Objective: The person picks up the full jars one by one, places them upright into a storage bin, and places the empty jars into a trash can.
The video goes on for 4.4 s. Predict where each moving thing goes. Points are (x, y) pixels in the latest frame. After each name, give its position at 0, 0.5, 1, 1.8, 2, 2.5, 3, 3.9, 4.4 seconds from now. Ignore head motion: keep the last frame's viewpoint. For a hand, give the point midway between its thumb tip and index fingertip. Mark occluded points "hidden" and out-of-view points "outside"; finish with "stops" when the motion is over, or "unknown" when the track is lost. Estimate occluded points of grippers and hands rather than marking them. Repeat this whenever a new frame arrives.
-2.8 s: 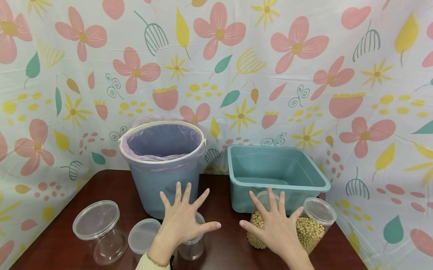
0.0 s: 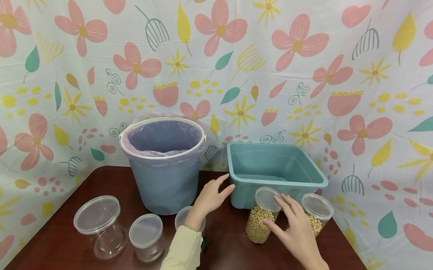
clear lidded jar of soybeans: (311, 221) (311, 221) (311, 221) (311, 221) (311, 221) (311, 221) (311, 221) (313, 224) (320, 216)
left hand: (238, 180) (241, 173) (244, 169) stops
right hand: (276, 209) (281, 212) (284, 212) (297, 210) (305, 209) (314, 206) (319, 207) (330, 207) (344, 197)

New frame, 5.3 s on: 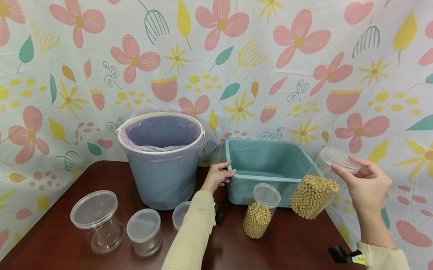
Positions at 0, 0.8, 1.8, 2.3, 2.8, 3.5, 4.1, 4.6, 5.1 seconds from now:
clear lidded jar of soybeans: (323, 184) (311, 161) (286, 158) (283, 169) (280, 172) stops
right hand: (349, 161) (338, 137) (305, 143) (295, 161) (289, 167) (293, 166) (292, 171) (281, 180) (270, 192)

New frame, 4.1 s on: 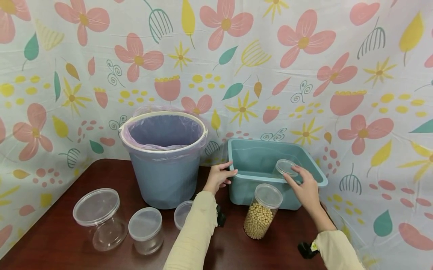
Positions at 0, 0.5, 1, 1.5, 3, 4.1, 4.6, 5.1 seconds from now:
clear lidded jar of soybeans: (262, 211) (262, 211) (262, 211) (262, 211) (269, 213) (284, 186) (287, 169) (285, 153)
right hand: (294, 172) (283, 181) (273, 193) (271, 200) (280, 194) (298, 164) (303, 141) (304, 125)

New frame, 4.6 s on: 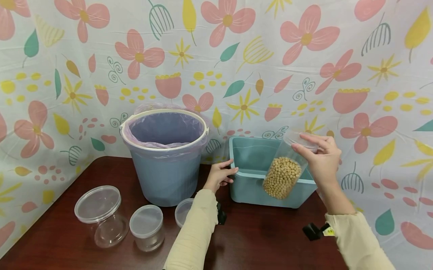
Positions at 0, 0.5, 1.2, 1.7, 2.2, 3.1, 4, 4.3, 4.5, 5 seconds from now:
clear lidded jar of soybeans: (288, 167) (287, 151) (275, 153) (266, 161) (256, 167) stops
left hand: (243, 164) (243, 164) (243, 163) (243, 163) (243, 164) (243, 164) (244, 163) (244, 165) (245, 169) (248, 183)
right hand: (305, 140) (307, 124) (289, 135) (274, 149) (263, 162) stops

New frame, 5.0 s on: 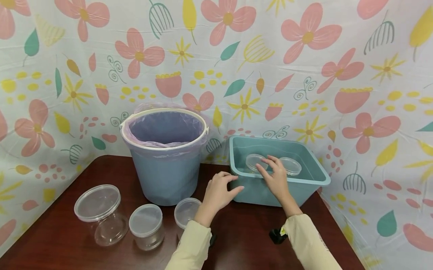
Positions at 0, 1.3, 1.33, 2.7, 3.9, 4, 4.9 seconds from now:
left hand: (248, 183) (222, 206) (221, 206) (182, 228) (156, 231) (155, 228) (143, 209)
right hand: (266, 163) (239, 158) (238, 158) (209, 134) stops

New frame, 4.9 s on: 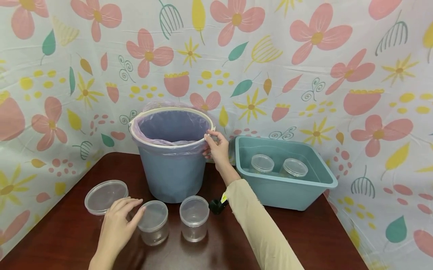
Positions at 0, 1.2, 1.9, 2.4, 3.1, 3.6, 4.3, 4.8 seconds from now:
large empty clear lidded jar: (111, 209) (111, 209) (112, 208) (113, 208) (110, 198) (105, 182) (97, 146) (96, 120)
left hand: (150, 205) (124, 196) (123, 196) (124, 198) (120, 185) (113, 167) (104, 131) (102, 104)

